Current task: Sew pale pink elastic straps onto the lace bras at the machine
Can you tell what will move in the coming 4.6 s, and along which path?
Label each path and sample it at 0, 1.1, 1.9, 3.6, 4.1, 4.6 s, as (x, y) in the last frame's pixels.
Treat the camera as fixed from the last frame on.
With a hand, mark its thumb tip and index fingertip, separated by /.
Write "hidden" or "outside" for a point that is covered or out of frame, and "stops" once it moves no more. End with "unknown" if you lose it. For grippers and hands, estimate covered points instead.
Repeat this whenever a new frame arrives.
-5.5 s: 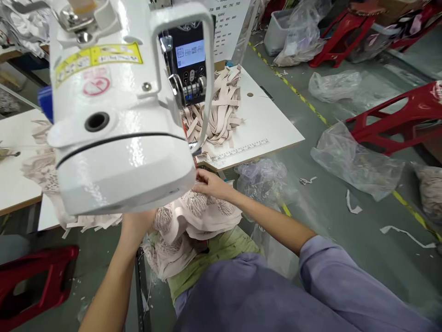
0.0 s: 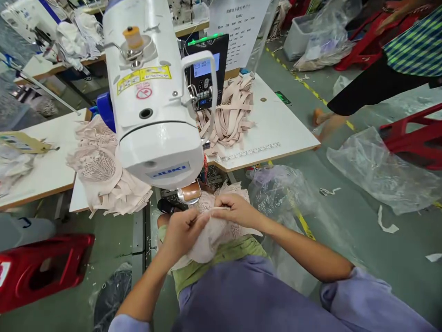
pale pink lace bra: (209, 232) (201, 207) (207, 207) (204, 202) stops
left hand: (206, 215)/(197, 229) (178, 192)/(162, 204) (171, 196)/(169, 195) (176, 188)/(167, 193) (176, 186)/(169, 191) (169, 187)/(168, 194)

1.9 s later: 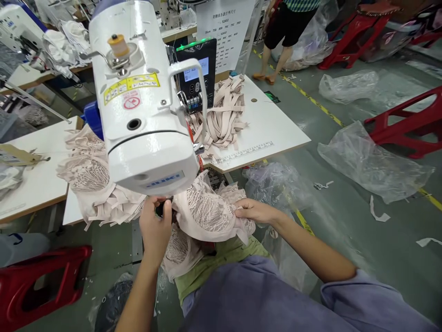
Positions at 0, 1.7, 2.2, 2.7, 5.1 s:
pale pink lace bra: (206, 212) (200, 205) (202, 205) (202, 207) (204, 209)
left hand: (169, 203)/(166, 202) (173, 195)/(164, 200) (173, 192)/(167, 198) (166, 194)/(166, 201) (189, 226)/(173, 209)

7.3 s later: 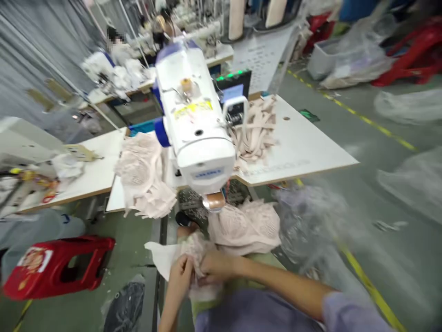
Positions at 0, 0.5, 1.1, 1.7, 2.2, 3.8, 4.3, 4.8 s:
pale pink lace bra: (190, 261) (242, 265) (242, 244) (224, 210) (218, 211) (253, 233) (263, 237) (258, 252)
left hand: (187, 253)/(187, 265) (227, 254)/(224, 254) (231, 222)/(226, 235) (202, 195)/(195, 207) (198, 197)/(187, 207) (229, 227)/(224, 240) (240, 246)/(233, 256) (241, 248)/(235, 257)
right hand: (198, 285)/(208, 278) (270, 308)/(276, 313) (234, 222)/(243, 230) (219, 191)/(225, 198) (232, 218)/(217, 205) unknown

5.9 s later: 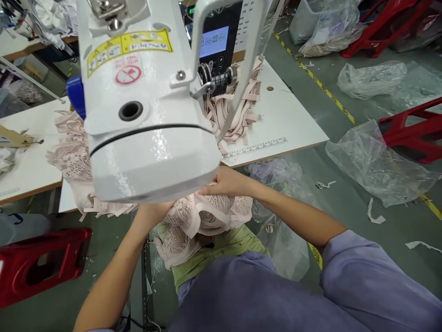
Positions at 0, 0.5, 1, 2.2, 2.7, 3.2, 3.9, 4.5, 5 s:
pale pink lace bra: (206, 210) (204, 205) (206, 207) (226, 251) (198, 215) (203, 213) (209, 213) (226, 212) (213, 217)
left hand: (182, 190)/(175, 192) (174, 189)/(166, 194) (167, 188)/(158, 194) (217, 236)/(207, 232) (177, 194)/(168, 208) (173, 190)/(173, 192) (199, 224)/(185, 211) (200, 234)/(206, 222) (162, 251)/(160, 255)

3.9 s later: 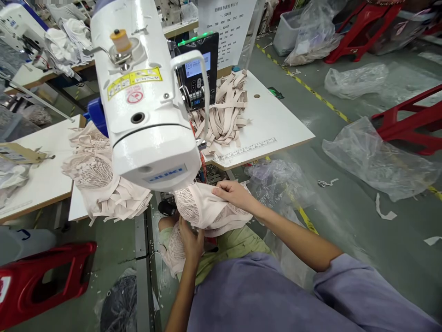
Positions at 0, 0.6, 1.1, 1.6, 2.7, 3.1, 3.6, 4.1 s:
pale pink lace bra: (207, 207) (226, 210) (214, 215) (237, 221) stops
pale pink lace bra: (173, 251) (173, 251) (179, 250) (190, 262) (203, 216) (198, 203) (194, 207) (213, 208)
left hand: (201, 224)/(187, 212) (203, 235)/(207, 222) (167, 256)/(166, 260) (184, 251)/(188, 263) (184, 198)/(182, 204) (179, 192)/(168, 206) (175, 194)/(162, 211) (174, 197)/(168, 195)
right hand: (212, 190)/(225, 196) (268, 191)/(275, 194) (212, 221)/(210, 202) (199, 276)/(203, 264) (200, 191)/(213, 198) (193, 184)/(201, 190) (212, 224)/(202, 214) (233, 210)/(229, 213)

